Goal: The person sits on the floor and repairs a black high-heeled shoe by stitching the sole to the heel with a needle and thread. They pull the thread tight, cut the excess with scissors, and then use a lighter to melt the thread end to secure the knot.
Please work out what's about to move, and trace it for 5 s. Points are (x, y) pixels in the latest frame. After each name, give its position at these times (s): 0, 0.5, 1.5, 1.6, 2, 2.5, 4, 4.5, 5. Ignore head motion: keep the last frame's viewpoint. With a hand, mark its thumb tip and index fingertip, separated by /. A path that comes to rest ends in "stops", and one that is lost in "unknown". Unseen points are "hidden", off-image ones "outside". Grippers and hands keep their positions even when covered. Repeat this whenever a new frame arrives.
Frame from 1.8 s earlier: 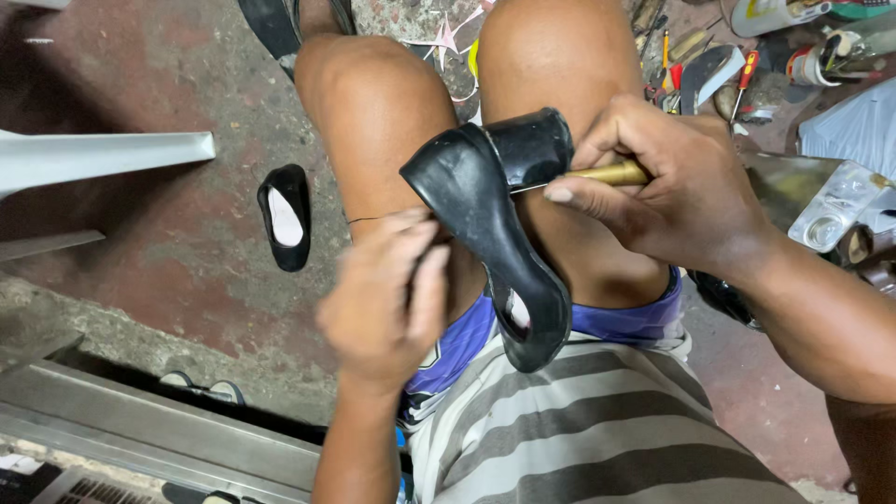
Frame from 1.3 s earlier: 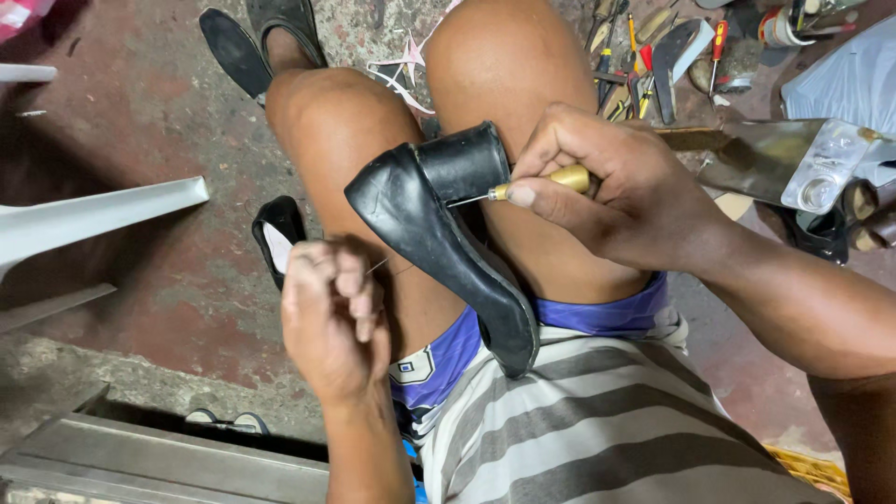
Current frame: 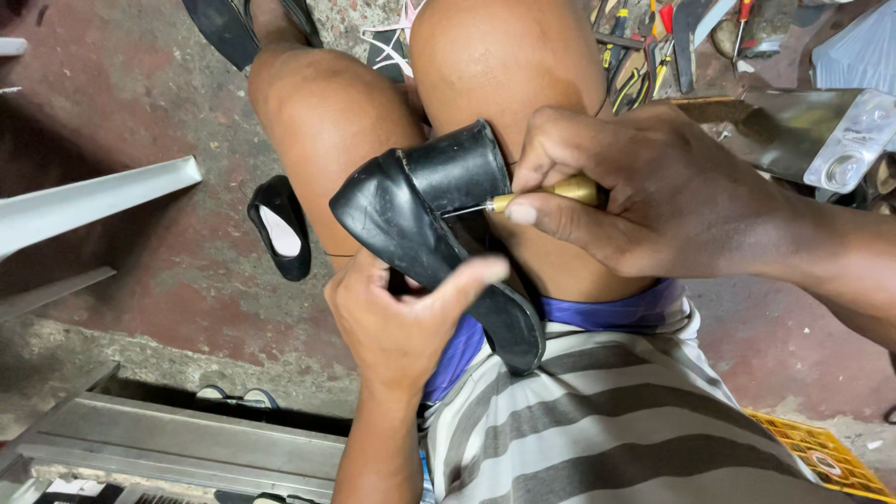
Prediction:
black block-heeled shoe: (434, 249) (441, 244) (451, 240) (459, 236) (468, 220) (476, 220) (453, 228) (461, 232) (445, 235)
wooden-handled stitching awl: (521, 200) (533, 217) (646, 233) (636, 236) (630, 232) (631, 229) (577, 221) (603, 198) (576, 185)
length of black thread: (339, 255) (530, 167) (570, 153) (562, 155) (577, 150) (596, 142) (579, 142) (591, 141) (531, 176)
left hand: (488, 264)/(430, 252) (460, 232)/(440, 252) (458, 277)/(409, 267) (500, 267)/(462, 251) (529, 230)/(518, 218) (505, 252)/(493, 238) (521, 255)/(509, 243) (453, 271)/(438, 276) (364, 261)/(346, 255)
right hand: (521, 217)/(536, 191) (551, 235)/(573, 208) (661, 247)/(618, 220) (647, 252)/(606, 220) (644, 244)/(600, 218) (652, 247)/(607, 208) (542, 260)/(531, 260) (545, 231)/(553, 191) (556, 194)/(565, 174)

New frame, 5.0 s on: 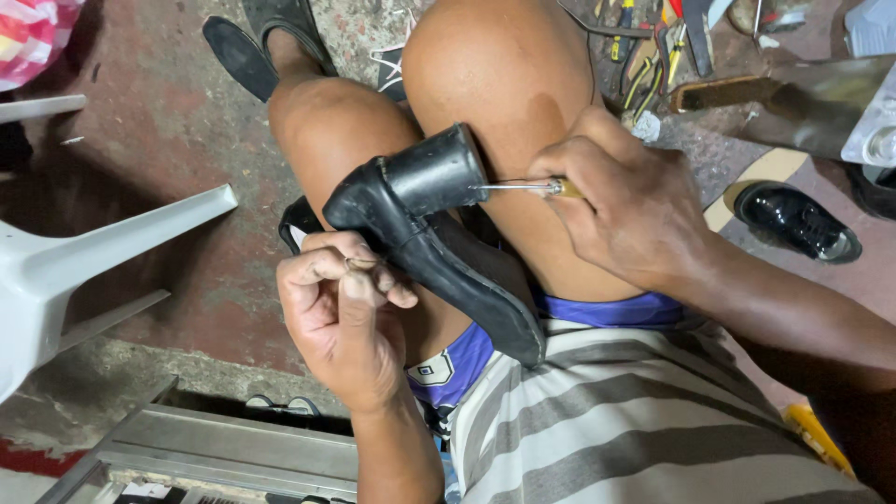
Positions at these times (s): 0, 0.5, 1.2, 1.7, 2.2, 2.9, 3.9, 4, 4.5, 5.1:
black block-heeled shoe: (431, 246) (443, 250) (463, 253) (445, 237) (454, 256) (466, 250) (467, 253) (467, 261) (462, 257) (436, 255)
wooden-handled stitching awl: (563, 186) (645, 149) (616, 253) (503, 268) (728, 45) (587, 205) (545, 240) (657, 130) (581, 235) (565, 235)
length of black thread: (511, 183) (551, 189) (501, 265) (456, 288) (554, 161) (546, 217) (501, 287) (564, 157) (570, 147) (548, 139)
left hand: (355, 275)/(341, 271) (371, 295)/(348, 289) (497, 284)/(450, 203) (488, 289)/(384, 213) (526, 300)/(374, 193) (454, 290)/(407, 240) (506, 294)/(393, 200) (502, 291)/(403, 193) (491, 290)/(372, 189) (360, 273)/(343, 274)
right hand: (545, 197)/(550, 177) (613, 162)/(635, 160) (569, 285)/(573, 281) (467, 299)/(459, 265) (674, 46)/(683, 58) (564, 217)/(562, 174) (529, 214)/(532, 209) (622, 115)/(634, 115) (603, 247)/(589, 226) (529, 295)/(507, 185)

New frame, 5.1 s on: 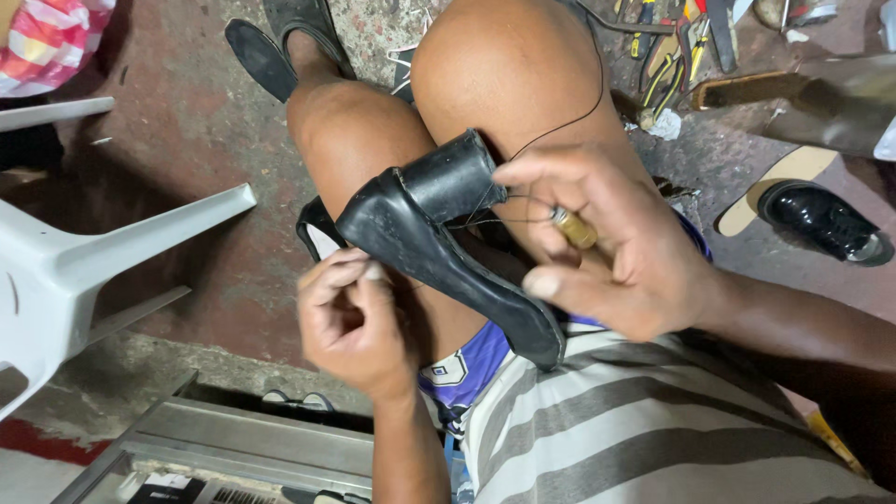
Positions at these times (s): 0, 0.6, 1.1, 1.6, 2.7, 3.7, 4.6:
black block-heeled shoe: (442, 249) (445, 243) (447, 237) (433, 248) (452, 261) (464, 282) (466, 272)
wooden-handled stitching awl: (570, 224) (538, 237) (529, 227) (553, 237) (524, 232) (632, 164) (599, 180)
length of black thread: (553, 132) (550, 127) (401, 282) (537, 119) (590, 144) (555, 131) (534, 120)
left hand: (367, 266)/(350, 266) (441, 259)/(414, 249) (327, 277)/(328, 320) (394, 259)/(356, 256) (423, 262)/(402, 273) (450, 269)/(422, 289) (483, 299)/(428, 251)
right hand: (533, 285)/(513, 175) (468, 297)/(463, 182) (467, 278)/(463, 186) (512, 298)/(518, 124) (516, 251)/(546, 230) (623, 191)/(608, 211) (576, 195)/(581, 216)

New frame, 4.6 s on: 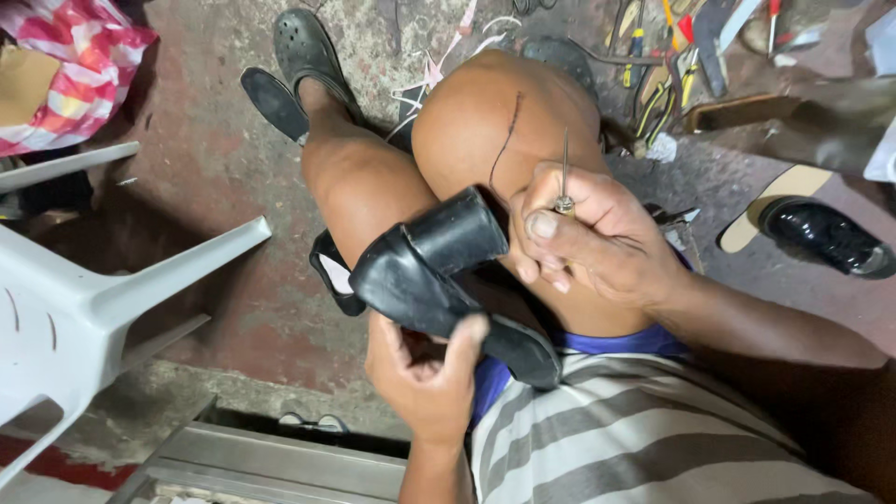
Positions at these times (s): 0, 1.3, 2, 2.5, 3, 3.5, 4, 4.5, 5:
black block-heeled shoe: (451, 291) (435, 370) (423, 322) (418, 326) (419, 321) (423, 311) (424, 315) (422, 312) (419, 308)
wooden-handled stitching awl: (564, 203) (609, 210) (491, 313) (468, 293) (435, 295) (418, 262) (401, 274) (420, 260) (398, 272)
length of black thread: (501, 151) (334, 320) hidden hidden hidden hidden hidden hidden hidden
left hand: (468, 316)/(415, 273) (354, 309)/(389, 272) (376, 312)/(371, 279) (376, 317)/(365, 280) (392, 318)/(362, 279) (406, 305)/(385, 288) (405, 315)/(378, 297) (402, 314)/(370, 301) (403, 313)/(369, 301)
right hand: (544, 217)/(551, 235) (604, 218)/(594, 200) (470, 325)/(476, 302) (446, 304)/(458, 283) (425, 315)/(424, 284) (416, 284)/(433, 253) (429, 283)/(418, 264) (428, 280)/(425, 249) (418, 281)/(430, 248)

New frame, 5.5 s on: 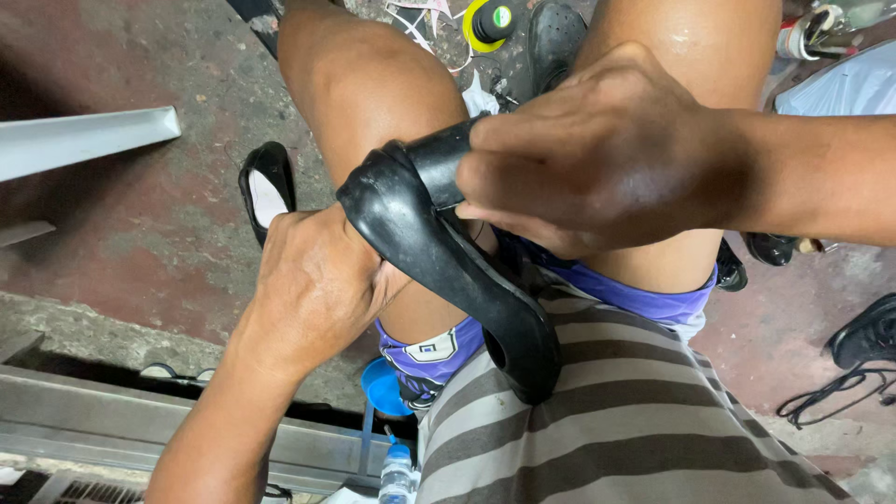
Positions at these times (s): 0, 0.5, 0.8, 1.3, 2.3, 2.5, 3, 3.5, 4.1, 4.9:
black block-heeled shoe: (445, 258) (455, 249) (508, 263) (523, 263) (486, 265) (492, 264) (479, 259) (487, 275) (491, 282) (482, 283)
wooden-handled stitching awl: (451, 207) (540, 179) (588, 163) (601, 139) (521, 210) (531, 210) (563, 213) (525, 230) (547, 233) (676, 272)
length of black thread: hidden hidden (390, 266) (368, 266) hidden hidden (438, 287) hidden hidden (509, 245)
left hand: (431, 248)/(390, 219) (437, 244)/(403, 215) (324, 308)/(339, 303) (464, 267)/(466, 243) (421, 225)/(433, 184) (437, 224)/(428, 160) (423, 234)/(412, 213) (484, 229)/(456, 236) (483, 227)/(462, 204) (468, 244)/(371, 216)
right hand: (480, 194)/(509, 177) (473, 207)/(515, 176) (557, 176)/(580, 156) (565, 134)/(581, 133) (527, 232)/(546, 207) (535, 228)/(555, 203) (541, 235)/(561, 204) (524, 244)/(543, 219) (577, 249)/(578, 225) (687, 285)/(652, 249)

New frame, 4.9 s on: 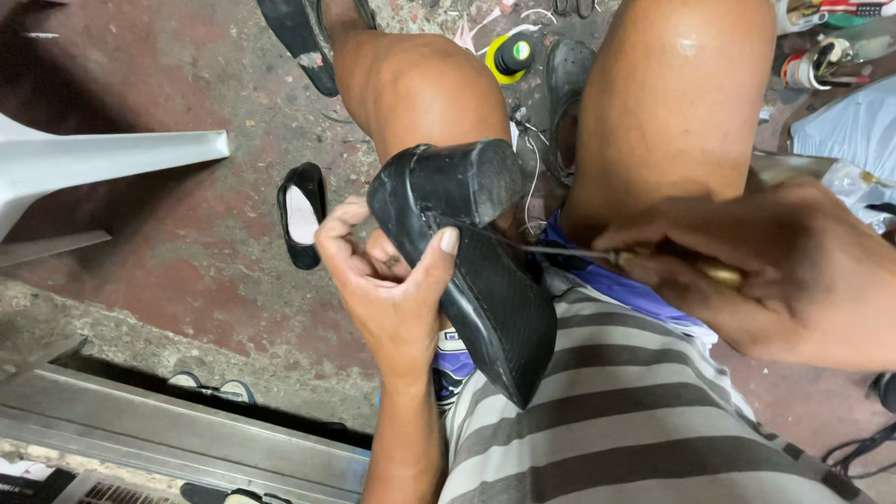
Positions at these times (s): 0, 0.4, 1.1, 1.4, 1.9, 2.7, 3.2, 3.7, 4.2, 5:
black block-heeled shoe: (465, 269) (481, 265) (479, 266) (480, 263) (484, 262) (485, 266) (477, 271) (474, 274) (478, 273) (478, 281)
wooden-handled stitching awl: (637, 259) (622, 281) (575, 266) (566, 269) (566, 289) (561, 284) (558, 285) (550, 202) (604, 263) (778, 68)
length of black thread: (490, 235) (497, 261) (492, 246) (487, 251) (486, 266) (451, 268) (422, 257) (405, 264) (552, 236) (629, 115)
left hand: (453, 232)/(370, 205) (477, 258)/(466, 232) (482, 268)/(460, 257) (479, 269)/(457, 258) (488, 274)/(466, 259) (425, 277)/(420, 270) (401, 258)/(384, 239) (378, 278)/(360, 234) (459, 268)/(452, 199) (488, 285)/(396, 144)
right hand: (646, 270)/(616, 239) (631, 299)/(597, 263) (597, 303)/(584, 256) (594, 314)/(578, 259) (589, 324)/(584, 269) (588, 314)/(555, 264) (571, 288)/(556, 274) (510, 205)/(517, 191) (567, 305)/(558, 306) (731, 67)/(755, 56)

